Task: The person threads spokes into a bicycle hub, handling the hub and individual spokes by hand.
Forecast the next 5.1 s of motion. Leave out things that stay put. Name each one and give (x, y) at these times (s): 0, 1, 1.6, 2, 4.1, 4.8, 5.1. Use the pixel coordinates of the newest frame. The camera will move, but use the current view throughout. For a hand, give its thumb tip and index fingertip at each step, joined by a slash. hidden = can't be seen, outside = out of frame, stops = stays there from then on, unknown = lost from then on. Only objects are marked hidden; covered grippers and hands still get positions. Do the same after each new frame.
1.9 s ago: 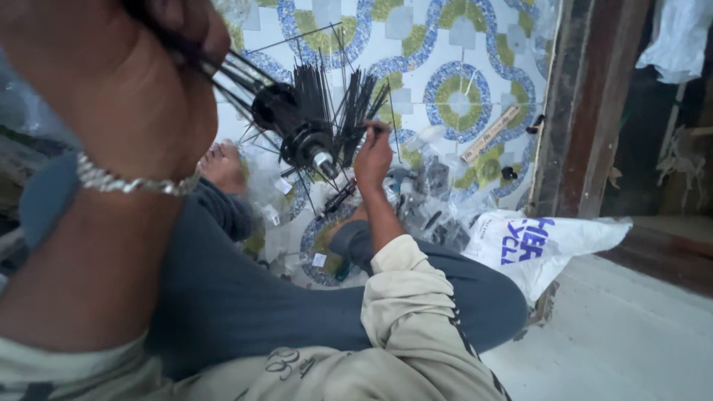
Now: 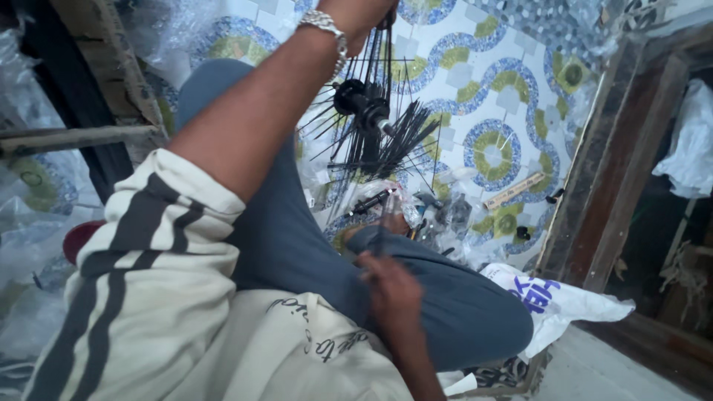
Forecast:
black bicycle hub with threaded spokes: hidden hidden (358, 129) (365, 136) hidden (417, 127) (416, 131)
small bunch of black spokes: (378, 252) (446, 237) (413, 221) (422, 223) (487, 194) (483, 187) (477, 186)
right hand: (376, 274)/(370, 258) (439, 245)/(427, 233) (401, 202)/(408, 180) (413, 199)/(419, 183) (463, 170)/(476, 173) (454, 164)/(467, 157) (444, 170)/(464, 154)

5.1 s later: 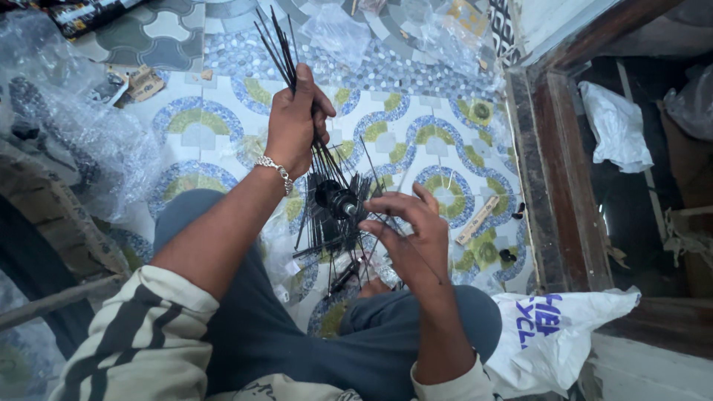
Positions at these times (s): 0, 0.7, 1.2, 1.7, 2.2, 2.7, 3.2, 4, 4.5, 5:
black bicycle hub with threaded spokes: (336, 200) (336, 199) (343, 202) (346, 199) (349, 205) (313, 180) (328, 182) (331, 184) (338, 189) (343, 184)
small bunch of black spokes: (396, 228) (420, 230) (450, 210) (448, 231) (461, 251) (465, 269) (438, 258) (422, 248) (396, 217) (504, 256)
left hand: (301, 66)/(324, 115) (305, 70)/(327, 118) (319, 79)/(340, 125) (329, 84)/(348, 128) (327, 87)/(348, 130) (263, 66)/(281, 93) (273, 71)/(286, 96) (282, 73)/(296, 98) (298, 86)/(300, 106) (298, 86)/(298, 103)
right hand: (363, 224)/(373, 205) (415, 250)/(408, 211) (507, 293)/(451, 217) (506, 331)/(452, 246) (451, 238)/(454, 217) (462, 263)/(441, 258) (422, 244)/(409, 243) (401, 227)/(387, 230) (368, 214)/(381, 205) (506, 244)/(477, 231)

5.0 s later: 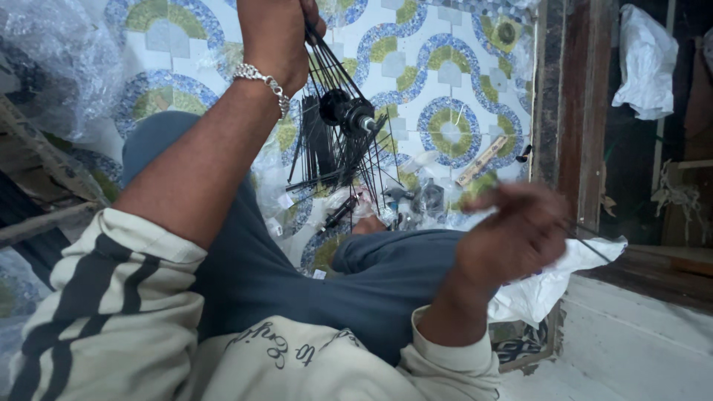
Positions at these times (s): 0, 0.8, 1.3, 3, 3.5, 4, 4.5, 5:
black bicycle hub with threaded spokes: (348, 114) (352, 117) (355, 115) hidden (258, 148) (259, 149) (257, 141) (273, 106)
small bunch of black spokes: (535, 214) (491, 234) (493, 233) hidden hidden hidden hidden hidden
small bunch of black spokes: hidden hidden hidden hidden hidden hidden (298, 151) (323, 127)
right hand: (542, 201)/(507, 182) (484, 237)/(459, 217) (488, 237)/(463, 215) (469, 146)/(489, 130) (334, 157)/(338, 150) (295, 149)/(309, 151) (296, 157)/(301, 160) (314, 129)/(314, 125)

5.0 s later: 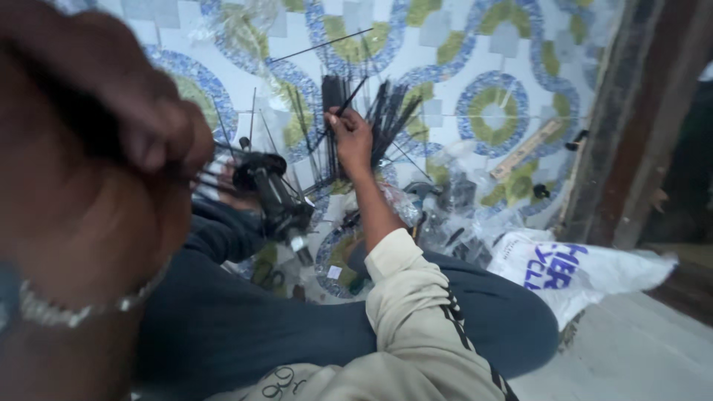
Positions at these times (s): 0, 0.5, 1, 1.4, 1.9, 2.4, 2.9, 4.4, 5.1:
black bicycle hub with threaded spokes: (275, 198) (307, 213) (304, 218) (327, 222) (315, 181) (340, 219) (334, 177) (349, 173) (353, 174)
small bunch of black spokes: (341, 110) (410, 104) (431, 138) (409, 184) (479, 175) (437, 150) (595, 173) (465, 258) (450, 279)
left hand: (76, 93)/(148, 137) (188, 69)/(239, 84) (389, 55)/(386, 61) (435, 114)/(423, 113) (377, 9)/(363, 19) (441, 113)/(434, 105) outside/(365, 11) outside/(345, 5) outside/(345, 2)
right hand: (331, 113)/(331, 107) (405, 106)/(405, 98) (419, 161)/(414, 138) (400, 204)/(391, 185) (494, 172)/(508, 143) (420, 147)/(421, 133) (613, 186)/(600, 169) (456, 249)/(448, 223) (412, 239)/(408, 230)

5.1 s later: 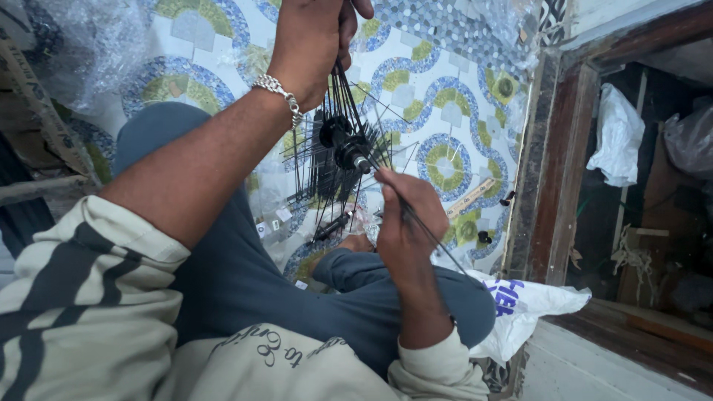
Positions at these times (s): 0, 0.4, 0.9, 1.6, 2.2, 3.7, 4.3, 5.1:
black bicycle hub with threaded spokes: (345, 143) (347, 146) (348, 141) (329, 143) (341, 150) (333, 134) (327, 139) (287, 139)
small bunch of black spokes: (414, 216) (388, 180) (421, 187) (451, 216) hidden hidden hidden hidden
left hand: outside/(359, 21) outside/(360, 19) outside/(348, 9) outside/(291, 20) outside/(315, 37) outside/(293, 51) (242, 12)/(278, 83) (269, 55)/(298, 98)
right hand: (388, 184)/(385, 174) (373, 169)/(381, 151) (397, 181)/(413, 161) (438, 199)/(418, 184) (381, 154)/(366, 138) (316, 190)/(318, 169) (297, 166)/(297, 128) (278, 161)/(297, 122)

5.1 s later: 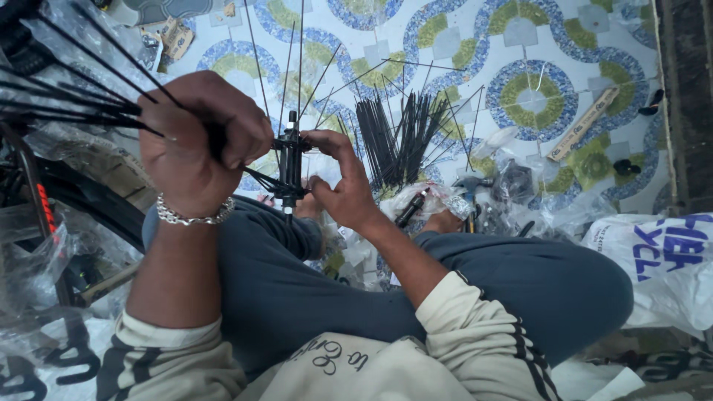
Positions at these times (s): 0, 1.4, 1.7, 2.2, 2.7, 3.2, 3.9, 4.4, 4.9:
black bicycle hub with threaded spokes: (290, 165) (294, 177) (290, 169) (293, 173) (291, 167) (333, 169) (444, 68) (465, 76) (442, 149)
left hand: (159, 127)/(257, 132) (214, 136)/(300, 156) (213, 123)/(276, 140) (293, 124)/(303, 151) (235, 87)/(291, 129) (189, 63)/(275, 110) (327, 104)/(375, 106) (487, 155)/(493, 125) (527, 128)/(487, 56)
right hand: (315, 178)/(313, 136) (360, 129)/(347, 126) (362, 142)/(353, 139) (375, 131)/(362, 131) (359, 175)/(350, 162) (303, 194)/(323, 145) (520, 73)/(525, 61) (537, 95)/(543, 70) (513, 181)/(512, 159)

